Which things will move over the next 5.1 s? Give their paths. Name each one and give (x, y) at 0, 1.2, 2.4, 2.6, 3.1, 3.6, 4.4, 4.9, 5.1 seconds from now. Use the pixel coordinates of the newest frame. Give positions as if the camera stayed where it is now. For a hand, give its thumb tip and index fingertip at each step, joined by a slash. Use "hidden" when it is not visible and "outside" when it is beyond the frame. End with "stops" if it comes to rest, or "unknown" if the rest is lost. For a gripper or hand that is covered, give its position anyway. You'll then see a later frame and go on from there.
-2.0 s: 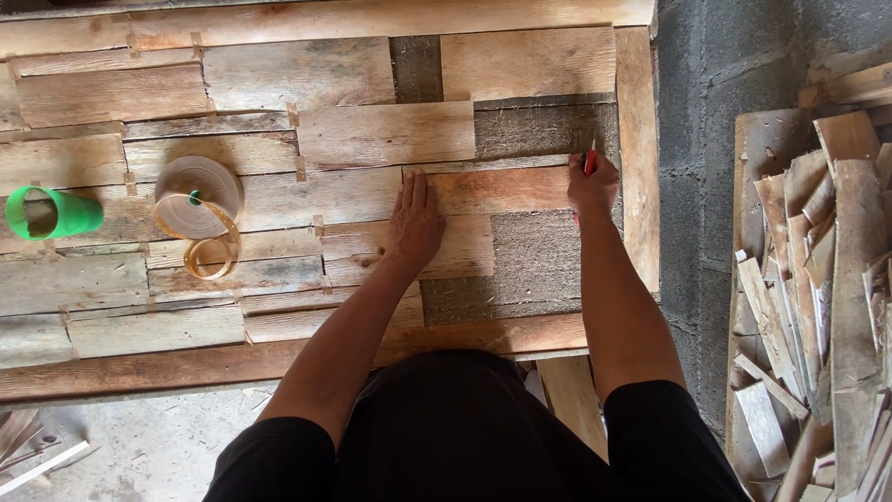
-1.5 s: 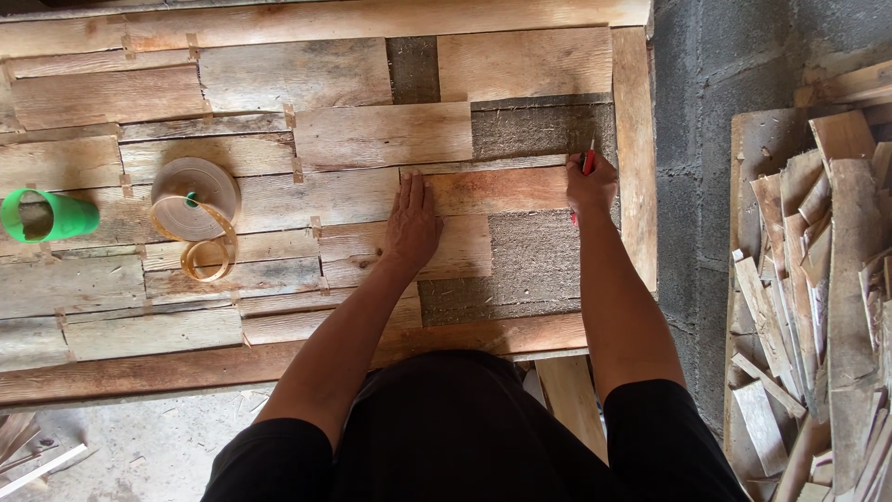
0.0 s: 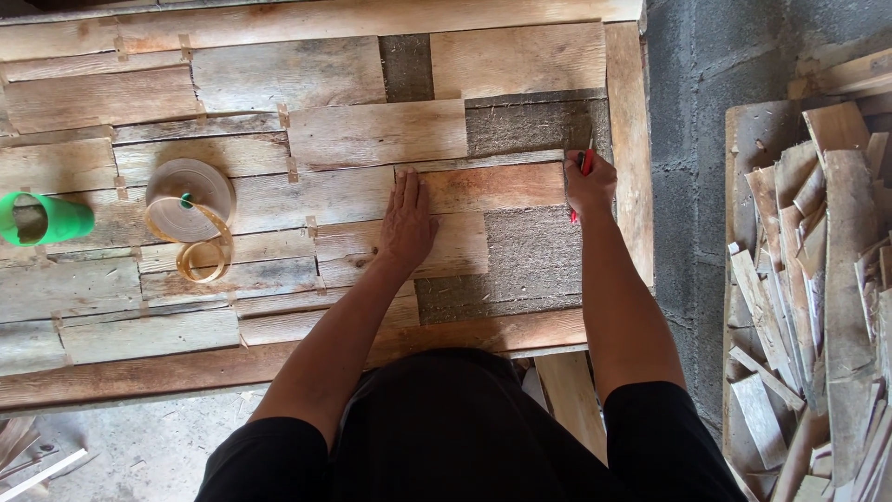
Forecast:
red utility knife: (587, 165) (589, 165) (521, 220) (518, 212) (516, 209) (518, 207) (525, 222) (525, 261) (518, 280)
left hand: (438, 218)/(422, 179) (435, 218)/(420, 178) (439, 269)/(414, 224) (439, 263)/(415, 220) (438, 263)/(416, 221) (438, 262)/(417, 220) (395, 315)/(373, 278) (255, 313)/(245, 310) (198, 297)/(197, 293)
right hand: (568, 161)/(570, 156) (570, 160)/(572, 156) (504, 217)/(515, 218) (499, 211)/(515, 214) (497, 208)/(517, 212) (498, 207)/(518, 211) (505, 220)/(522, 219) (508, 262)/(525, 247) (501, 279)/(517, 265)

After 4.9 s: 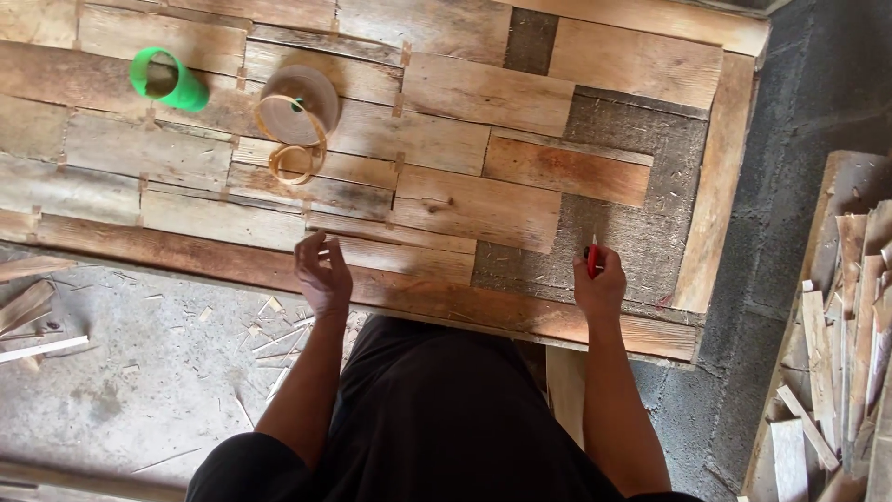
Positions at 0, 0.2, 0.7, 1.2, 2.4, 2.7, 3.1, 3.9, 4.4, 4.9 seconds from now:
red utility knife: (592, 261) (585, 274) (512, 267) (368, 224) (312, 193) (315, 196) (307, 198) (378, 217) (400, 220) (396, 223)
roll of brown paper tape: (298, 105) (298, 105) (303, 114) (300, 114) (252, 109) (253, 111) (257, 112) (265, 113) (284, 115) (289, 113)
left hand: (333, 238)/(324, 232) (284, 208)/(284, 204) (278, 165)/(278, 159) (286, 165)/(283, 163) (289, 188)/(296, 164) (289, 188)/(297, 169) (290, 197)/(297, 177) (281, 188)/(287, 173) (292, 190)/(290, 191) (326, 178)/(322, 163)
right hand: (576, 258)/(595, 248) (570, 269)/(586, 260) (494, 264)/(510, 252) (360, 227)/(368, 202) (318, 204)/(316, 181) (321, 205)/(320, 185) (323, 218)/(319, 198) (371, 228)/(380, 213) (388, 226)/(404, 221) (386, 230)/(403, 220)

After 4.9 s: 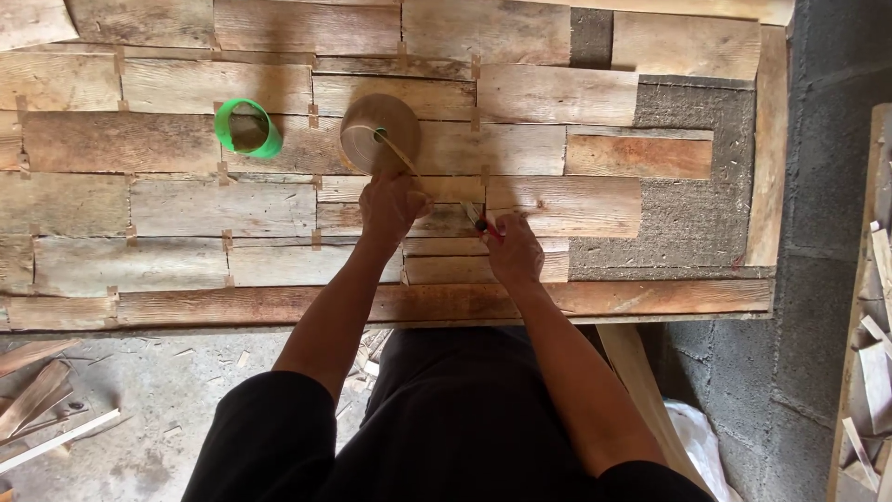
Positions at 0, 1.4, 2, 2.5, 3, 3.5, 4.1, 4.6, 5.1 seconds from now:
red utility knife: (492, 231) (481, 234) (481, 232) (461, 230) (500, 248) (469, 238) (490, 254) stops
green plastic cup: (247, 128) (247, 128) (247, 128) (247, 128) (247, 128) (238, 122) (344, 127) (475, 144) (476, 139)
small piece of brown tape: hidden hidden hidden (439, 221) (435, 221) (451, 229) (504, 235) (524, 204) (483, 140)
left hand: (419, 198)/(411, 182) (410, 194)/(403, 194) (400, 197)/(403, 195) (421, 210)/(423, 205) (340, 177)/(322, 162) (272, 130)/(171, 99) (376, 137)/(289, 87) (480, 167)/(454, 99) (471, 165)/(439, 117)
right hand: (484, 240)/(498, 228) (488, 233)/(495, 219) (488, 234)/(494, 219) (445, 223)/(444, 220) (438, 226)/(439, 224) (452, 241)/(447, 238) (509, 235)/(506, 229) (531, 205)/(530, 200) (495, 140)/(496, 131)

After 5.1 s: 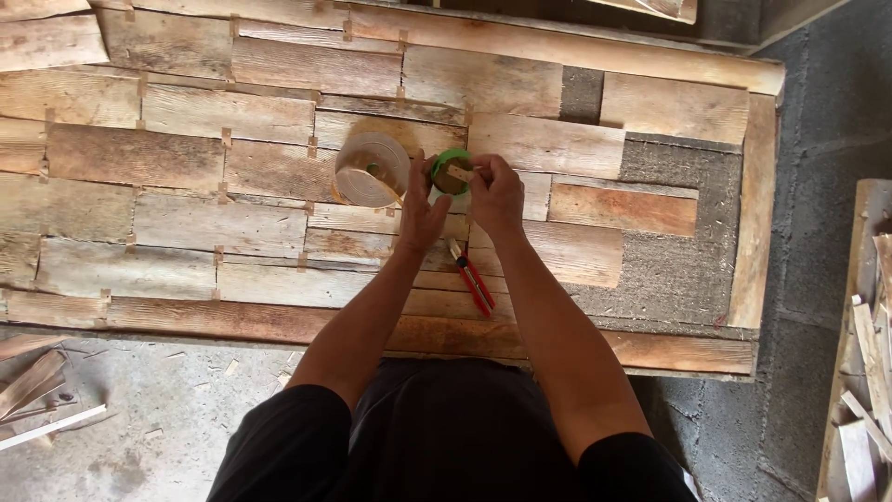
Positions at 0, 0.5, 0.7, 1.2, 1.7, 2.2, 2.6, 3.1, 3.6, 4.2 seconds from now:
small piece of brown tape: (460, 173) (447, 169) (446, 170) (450, 169) (449, 169) (439, 170) (443, 171) (417, 177) (520, 214) (553, 228)
left hand: (449, 196)/(419, 149) (448, 165)/(432, 163) (447, 164)/(432, 163) (428, 155)/(423, 154) (442, 169)/(439, 169) (433, 164)/(429, 166) (430, 166)/(427, 166) (432, 166)/(429, 166) (505, 212)/(503, 215) (544, 223)/(542, 225)
right hand: (471, 174)/(473, 165) (455, 169)/(470, 156) (457, 170)/(472, 156) (462, 168)/(481, 159) (462, 175)/(471, 156) (455, 212)/(445, 163) (450, 217)/(448, 168) (467, 199)/(479, 175) (536, 214)/(532, 212) (563, 221)/(561, 221)

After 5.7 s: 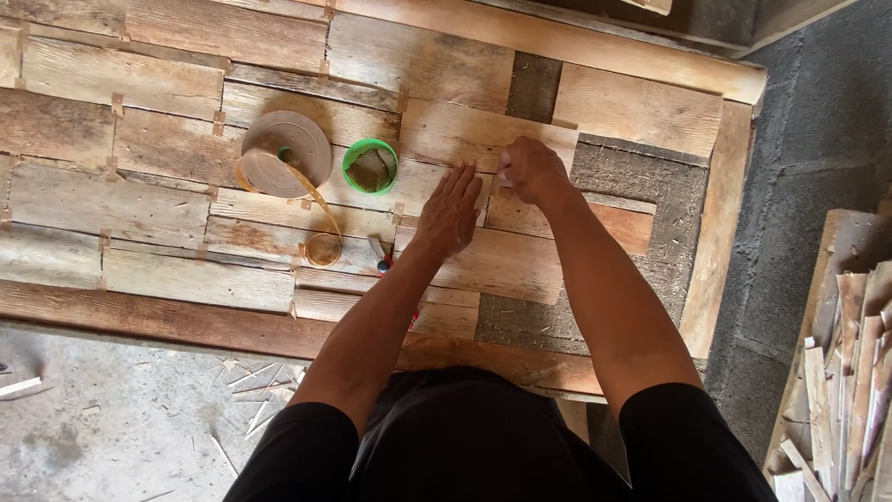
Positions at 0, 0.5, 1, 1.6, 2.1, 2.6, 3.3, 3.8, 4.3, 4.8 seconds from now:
left hand: (479, 211)/(477, 176) (473, 210)/(487, 176) (471, 211)/(493, 177) (474, 213)/(491, 179) (477, 211)/(490, 178) (476, 219)/(496, 190) (485, 254)/(495, 197) stops
right hand: (502, 177)/(505, 176) (498, 172)/(503, 168) (495, 169)/(501, 166) (493, 162)/(502, 156) (490, 167)/(505, 155) (489, 174)/(504, 155) (487, 167)/(507, 151) (488, 171)/(508, 152) (489, 163)/(505, 150) (487, 177)/(504, 148)

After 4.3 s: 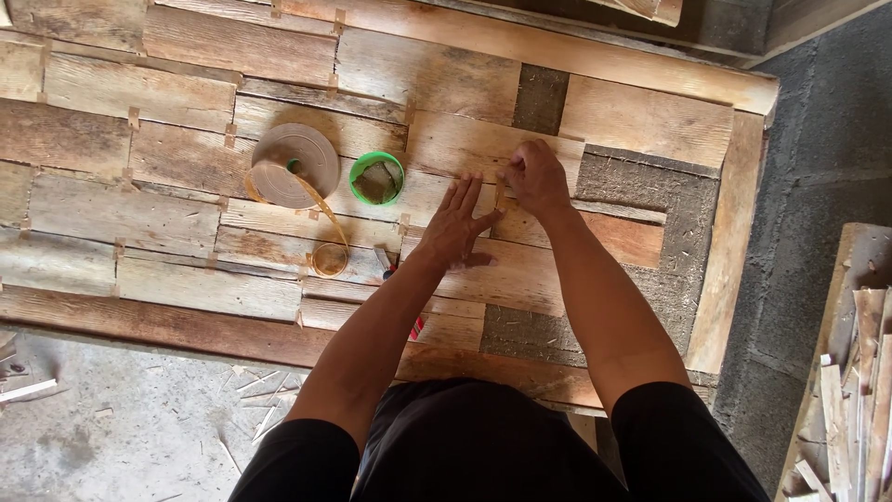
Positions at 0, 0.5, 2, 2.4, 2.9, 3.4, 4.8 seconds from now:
red utility knife: (394, 279) (394, 279) (394, 279) (394, 279) (394, 279) (394, 279) (341, 280)
roll of brown paper tape: (294, 165) (294, 165) (294, 165) (294, 165) (294, 165) (294, 165) (265, 160)
left hand: (493, 264)/(504, 209) (495, 261)/(504, 209) (491, 257)/(505, 208) (485, 237)/(503, 206) (473, 242)/(475, 208) (292, 257)/(291, 250) (306, 273)/(314, 240)
right hand: (498, 174)/(515, 162) (496, 189)/(514, 160) (563, 229)/(591, 196) (562, 228)/(591, 195) (557, 235)/(591, 201) (417, 291)/(427, 264) (349, 290)/(343, 275)

